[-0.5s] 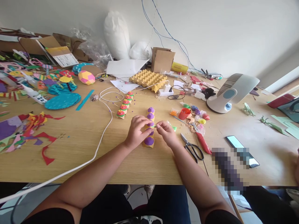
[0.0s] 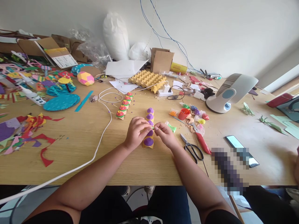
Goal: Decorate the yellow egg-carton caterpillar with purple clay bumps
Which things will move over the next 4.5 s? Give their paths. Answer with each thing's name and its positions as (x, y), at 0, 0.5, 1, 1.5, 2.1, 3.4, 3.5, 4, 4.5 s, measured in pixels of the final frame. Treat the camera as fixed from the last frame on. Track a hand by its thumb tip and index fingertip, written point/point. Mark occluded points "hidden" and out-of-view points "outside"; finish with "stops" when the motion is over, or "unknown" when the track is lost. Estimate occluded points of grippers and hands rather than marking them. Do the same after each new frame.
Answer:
right hand: (154, 127)/(154, 131) (155, 127)/(153, 130) (156, 126)/(157, 130) (156, 124)/(156, 129) (153, 129)/(152, 129) (154, 128)/(153, 128) (154, 128)/(152, 128) (158, 125)/(158, 127) (165, 123)/(164, 123)

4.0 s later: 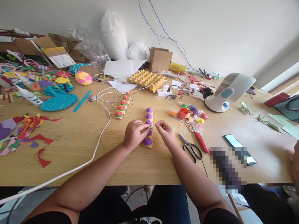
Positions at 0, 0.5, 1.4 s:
right hand: (157, 125)/(157, 127) (163, 123)/(162, 123) (189, 118)/(182, 121)

